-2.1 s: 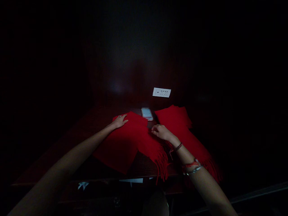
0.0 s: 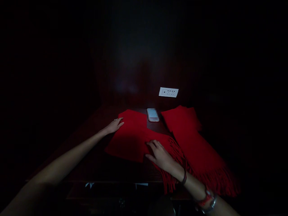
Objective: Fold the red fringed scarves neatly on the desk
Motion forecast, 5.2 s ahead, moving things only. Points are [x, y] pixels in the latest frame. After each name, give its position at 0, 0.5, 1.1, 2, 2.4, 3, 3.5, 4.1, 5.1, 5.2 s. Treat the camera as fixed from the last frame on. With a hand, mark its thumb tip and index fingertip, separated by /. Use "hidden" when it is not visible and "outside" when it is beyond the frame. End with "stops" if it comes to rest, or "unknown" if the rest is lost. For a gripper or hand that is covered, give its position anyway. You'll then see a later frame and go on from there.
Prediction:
red fringed scarf: [136, 138] [135, 137] [134, 140] [134, 140] [133, 140] [138, 142] [134, 148] stops
left hand: [123, 123]/[123, 119] [118, 130]/[122, 126] [118, 132]/[119, 133] [112, 137]/[117, 139] [122, 125]/[122, 120] [130, 139]/[126, 127] [127, 131]/[124, 122] [137, 118]/[137, 118] [127, 132]/[126, 124] [125, 135]/[125, 127]
right hand: [149, 153]/[147, 143] [154, 152]/[149, 151] [152, 156]/[143, 153] [154, 158]/[143, 155] [154, 156]/[142, 154] [150, 151]/[145, 143] [142, 140]/[145, 136] [153, 134]/[152, 132] [149, 122]/[150, 117] [153, 125]/[150, 122]

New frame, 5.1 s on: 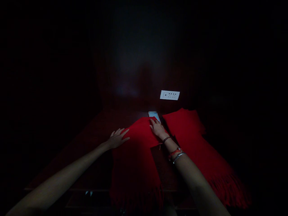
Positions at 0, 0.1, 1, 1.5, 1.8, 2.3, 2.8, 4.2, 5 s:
red fringed scarf: [136, 153] [134, 153] [128, 156] [129, 154] [130, 153] [129, 153] [130, 154] [149, 157] [156, 154]
left hand: [128, 136]/[127, 128] [126, 140]/[126, 131] [132, 146]/[129, 134] [125, 142]/[123, 132] [113, 140]/[114, 133] [118, 142]/[115, 135] [124, 136]/[123, 129] [138, 130]/[139, 128] [153, 127]/[154, 126]
right hand: [151, 125]/[151, 120] [154, 129]/[152, 126] [145, 125]/[148, 123] [144, 124]/[145, 118] [140, 146]/[143, 136] [149, 138]/[153, 129] [147, 141]/[151, 140] [166, 148]/[168, 136] [174, 146]/[174, 137]

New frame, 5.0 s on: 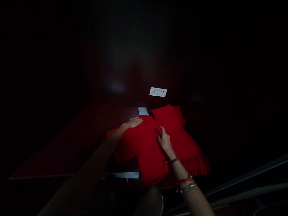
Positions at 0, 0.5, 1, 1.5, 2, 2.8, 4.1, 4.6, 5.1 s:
red fringed scarf: [144, 143] [143, 143] [147, 145] [138, 146] [136, 148] [132, 146] [128, 149] stops
left hand: [142, 120]/[143, 119] [143, 123]/[146, 121] [134, 157]/[142, 146] [125, 134]/[129, 130] [125, 135]/[126, 126] [115, 142]/[120, 129] [108, 142]/[111, 132] [109, 144]/[112, 134] [107, 136]/[105, 129]
right hand: [160, 135]/[160, 127] [157, 136]/[158, 126] [163, 133]/[159, 125] [150, 140]/[147, 128] [147, 127]/[146, 125] [150, 120]/[150, 118] [147, 145]/[146, 137] [153, 143]/[149, 140] [136, 137]/[137, 128]

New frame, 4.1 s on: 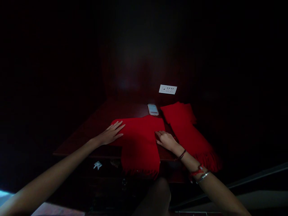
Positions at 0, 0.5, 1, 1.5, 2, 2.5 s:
left hand: [121, 134]/[124, 125] [122, 136]/[124, 127] [121, 128]/[119, 123] [117, 130]/[115, 129] [117, 130]/[116, 129] [120, 130]/[118, 127]
right hand: [156, 139]/[155, 132] [162, 138]/[158, 135] [146, 131]/[147, 123] [135, 128]/[139, 120] [125, 129]/[124, 122] [137, 117]/[135, 112]

